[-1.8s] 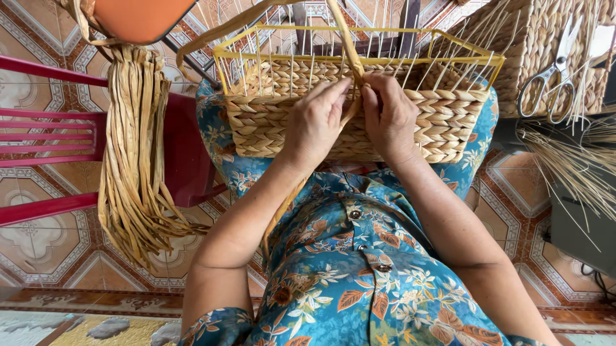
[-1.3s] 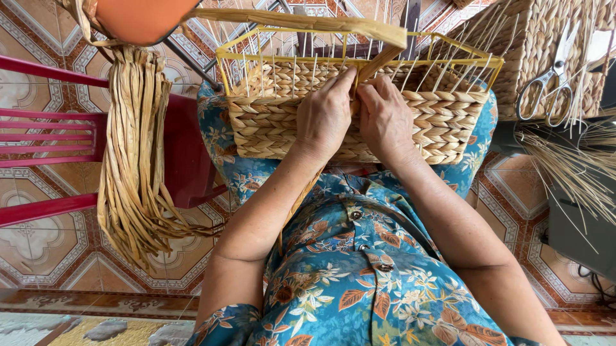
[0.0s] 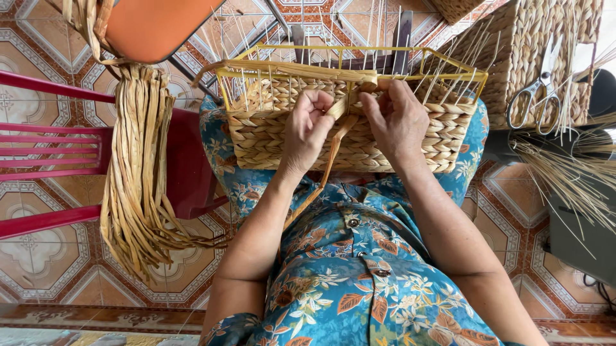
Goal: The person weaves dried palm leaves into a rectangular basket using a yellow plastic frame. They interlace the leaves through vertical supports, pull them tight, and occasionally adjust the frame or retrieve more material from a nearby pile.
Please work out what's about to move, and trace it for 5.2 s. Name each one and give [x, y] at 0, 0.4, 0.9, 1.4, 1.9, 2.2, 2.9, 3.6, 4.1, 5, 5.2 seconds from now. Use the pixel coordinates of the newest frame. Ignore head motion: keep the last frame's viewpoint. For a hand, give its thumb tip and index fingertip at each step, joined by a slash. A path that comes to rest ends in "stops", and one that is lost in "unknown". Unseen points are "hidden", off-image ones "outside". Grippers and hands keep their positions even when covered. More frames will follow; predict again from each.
woven basket with yellow frame: [348, 111] [345, 115] [347, 112] [348, 112] [348, 114] [349, 115] [351, 114] [351, 114] [353, 115] [358, 111] [371, 112]
long dried leaf strand: [313, 73] [333, 74] [433, 73] [446, 89] [422, 71] [406, 86] [386, 82] [358, 87] [298, 121] [244, 142] [244, 142]
left hand: [333, 112]/[329, 100] [339, 106]/[331, 108] [315, 105]/[314, 107] [314, 109]/[311, 110] [299, 124]/[293, 119] [319, 130]/[314, 118] [307, 141]/[308, 133] [274, 148]/[273, 144] [241, 152]/[243, 145] [248, 150]/[233, 127] [276, 160]/[251, 127]
right hand: [367, 94]/[379, 92] [395, 89]/[396, 86] [399, 91]/[399, 88] [383, 98]/[387, 98] [402, 82]/[397, 90] [389, 88]/[391, 90] [384, 91]/[395, 89] [380, 105]/[377, 94] [381, 103]/[378, 99] [479, 122]/[474, 110] [495, 124]/[490, 116]

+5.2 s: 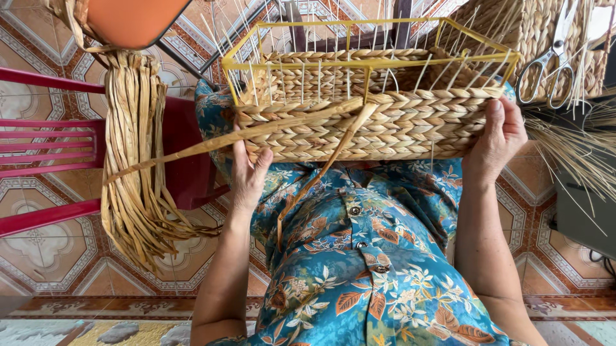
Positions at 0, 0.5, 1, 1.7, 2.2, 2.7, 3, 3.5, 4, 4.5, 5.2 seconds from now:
long dried leaf strand: [231, 137] [231, 137] [231, 137] [231, 137] [231, 137] [231, 137] [188, 82] [240, 29] [236, 95] [269, 107] [269, 107]
short dried leaf strand: [321, 174] [321, 174] [338, 98] [347, 29] [261, 103] [253, 100] [242, 99] [224, 97] [224, 97] [262, 127] [308, 81]
left hand: [268, 151]/[240, 117] [290, 144]/[280, 126] [329, 106]/[332, 97] [349, 82]/[351, 82] [309, 99]/[306, 92] [313, 109]/[324, 87] [317, 97]/[306, 86] [339, 78]/[340, 77] [333, 105]/[329, 87] [275, 110]/[265, 114] [305, 91]/[293, 81]
right hand: [498, 104]/[493, 96] [500, 91]/[501, 87] [369, 105]/[366, 84] [365, 85]/[365, 76] [357, 87]/[357, 87] [369, 82]/[365, 75] [338, 91]/[340, 81] [357, 79]/[354, 72] [343, 81]/[337, 79] [340, 80]/[351, 76] [324, 89]/[326, 77]

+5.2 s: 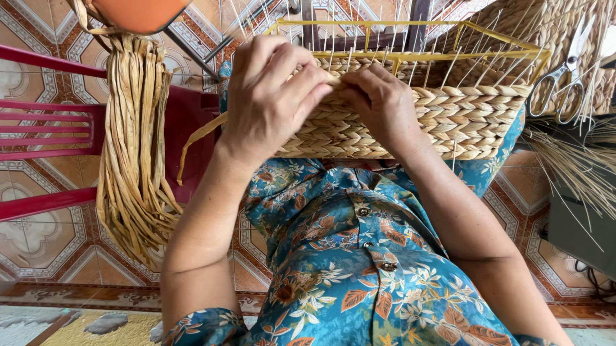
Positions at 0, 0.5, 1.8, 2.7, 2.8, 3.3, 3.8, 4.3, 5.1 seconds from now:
long dried leaf strand: [221, 118] [221, 118] [207, 86] [214, 79] [213, 111] [231, 111] [231, 111] [231, 111] [214, 138]
short dried leaf strand: [330, 81] [365, 32] hidden [306, 113] [306, 113] [315, 104] [251, 48] [275, 51] [214, 108]
left hand: [329, 91]/[318, 80] [347, 80]/[345, 79] [318, 89]/[304, 78] [306, 95]/[288, 65] [300, 102]/[283, 83] [307, 118]/[308, 87] [303, 86]/[280, 90] [317, 94]/[316, 89] [285, 104]/[289, 86]
right hand: [345, 91]/[348, 79] [362, 77]/[360, 76] [332, 83]/[336, 77] [335, 86]/[331, 77] [336, 85]/[338, 75] [346, 67]/[347, 64] [319, 80]/[321, 76] [327, 76]/[326, 74] [327, 66]/[333, 64]

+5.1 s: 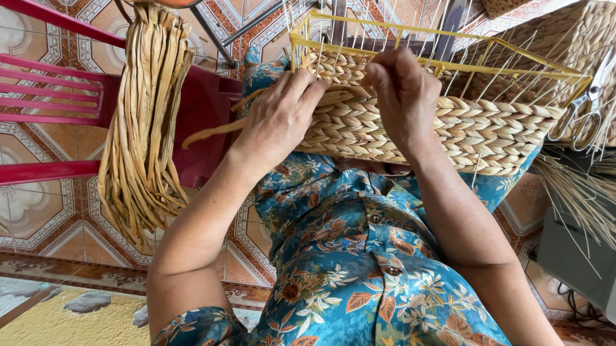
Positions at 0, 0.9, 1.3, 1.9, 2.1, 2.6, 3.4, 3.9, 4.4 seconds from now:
long dried leaf strand: [241, 125] [261, 27] [242, 88] [191, 141] [191, 141] [191, 141] [191, 141] [191, 141] [182, 119]
short dried leaf strand: [255, 94] [255, 94] [279, 92] [312, 88] [297, 86] [307, 43] [303, 38] [278, 89] hidden
left hand: [311, 100]/[319, 83] [326, 69]/[328, 72] [320, 99]/[310, 80] [300, 107]/[296, 85] [297, 91]/[289, 78] [313, 76]/[312, 78] [314, 85]/[313, 81] [264, 82]/[254, 79] [281, 90]/[280, 86]
right hand: [361, 68]/[367, 67] [344, 77]/[346, 71] [332, 82]/[327, 81] [340, 71]/[347, 70] [318, 92]/[322, 84] [328, 73]/[330, 68] [325, 69]/[325, 67] [318, 66]/[320, 65] [306, 85]/[305, 74]

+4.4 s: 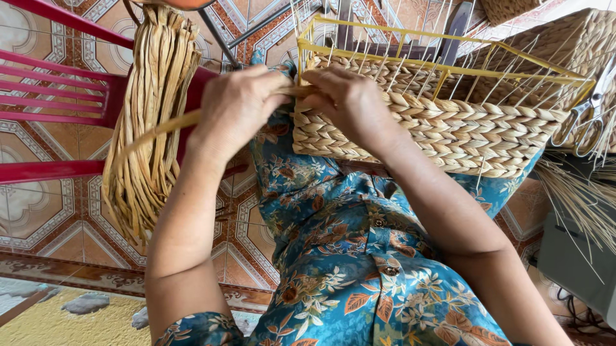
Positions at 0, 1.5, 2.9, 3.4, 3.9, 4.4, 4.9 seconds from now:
woven basket with yellow frame: [430, 100] [431, 109] [426, 104] [430, 100] [395, 91] [438, 87] [422, 118]
long dried leaf strand: [193, 118] [311, 32] [162, 84] [202, 59] [410, 182] stops
short dried leaf strand: hidden [265, 93] [265, 93] [261, 91] [226, 65] [254, 11] [511, 124]
left hand: [286, 92]/[285, 88] [282, 64]/[289, 62] [89, 88]/[111, 66] [288, 100]/[278, 83] [243, 85]/[245, 80] [208, 47]/[212, 46] [294, 93]/[293, 72]
right hand: [311, 88]/[311, 77] [311, 93]/[303, 75] [386, 114]/[384, 109] [307, 74]/[305, 66] [251, 85]/[262, 76] [276, 41]/[290, 41] [536, 150]/[548, 150]

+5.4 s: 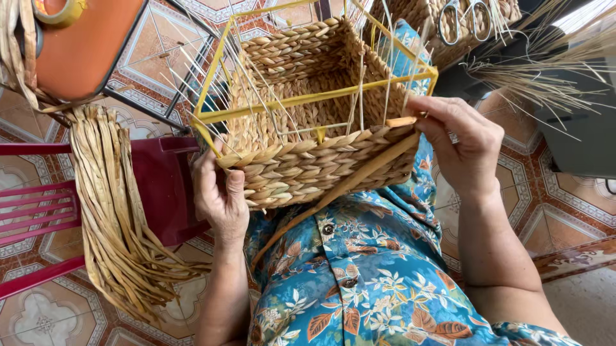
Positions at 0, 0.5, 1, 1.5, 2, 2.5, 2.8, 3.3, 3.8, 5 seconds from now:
woven basket with yellow frame: [313, 115] [307, 113] [308, 115] [307, 120] [308, 101] stops
short dried leaf strand: [400, 121] [383, 127] [395, 116] [379, 128] [384, 113] stops
flat tan dried leaf strand: hidden hidden hidden hidden hidden [108, 192] [54, 158] [291, 184] [276, 176] [279, 168]
thin pale support stick: [412, 82] [412, 82] [419, 156] hidden hidden hidden hidden hidden hidden [426, 163]
left hand: [242, 167]/[219, 137] [364, 157]/[363, 145] [408, 137]/[406, 117] [354, 149]/[343, 136] [106, 180]/[101, 181] [115, 183]/[112, 188] [77, 197]/[83, 192] [260, 198]/[258, 179] [372, 157]/[386, 126] [392, 111]/[383, 107]
right hand: [418, 116]/[417, 100] [403, 117]/[404, 108] [411, 105]/[412, 103] [417, 108]/[428, 101] unknown

